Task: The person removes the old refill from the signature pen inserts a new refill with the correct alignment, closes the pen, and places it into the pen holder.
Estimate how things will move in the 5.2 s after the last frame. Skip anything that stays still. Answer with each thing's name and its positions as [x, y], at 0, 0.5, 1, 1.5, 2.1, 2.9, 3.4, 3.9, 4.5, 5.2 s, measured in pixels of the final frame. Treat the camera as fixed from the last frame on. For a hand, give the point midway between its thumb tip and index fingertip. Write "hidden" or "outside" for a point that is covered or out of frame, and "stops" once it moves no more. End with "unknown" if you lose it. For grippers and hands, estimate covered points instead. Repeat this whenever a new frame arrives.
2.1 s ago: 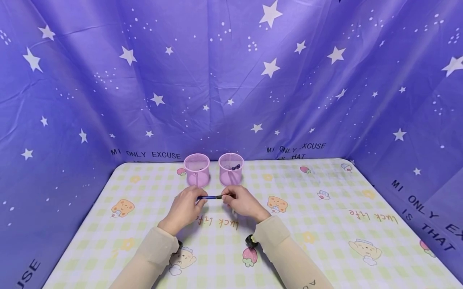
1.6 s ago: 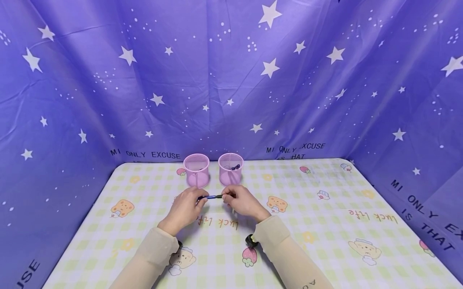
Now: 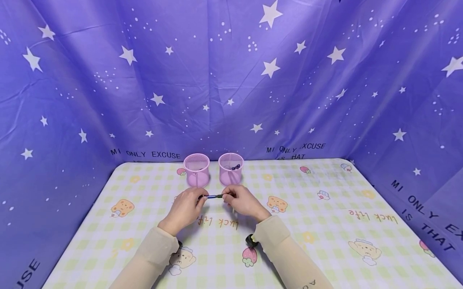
blue pen barrel: [207, 197] [206, 197] [205, 197] [204, 197] [202, 196] [199, 195] [197, 194] stops
left hand: [213, 198] [211, 198] [210, 199] [208, 198] [206, 198] [202, 197] [201, 196] [200, 196] [198, 195] [197, 198]

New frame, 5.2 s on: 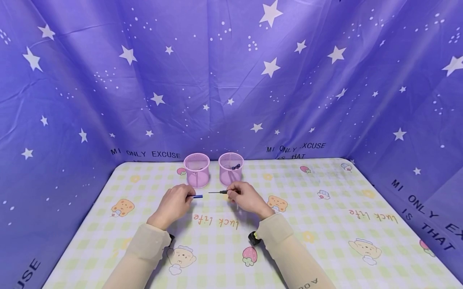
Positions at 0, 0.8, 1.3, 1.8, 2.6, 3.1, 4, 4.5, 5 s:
blue pen barrel: [195, 197] [195, 200] [196, 202] [196, 204] stops
left hand: [197, 198] [198, 201] [199, 203] [198, 205] stops

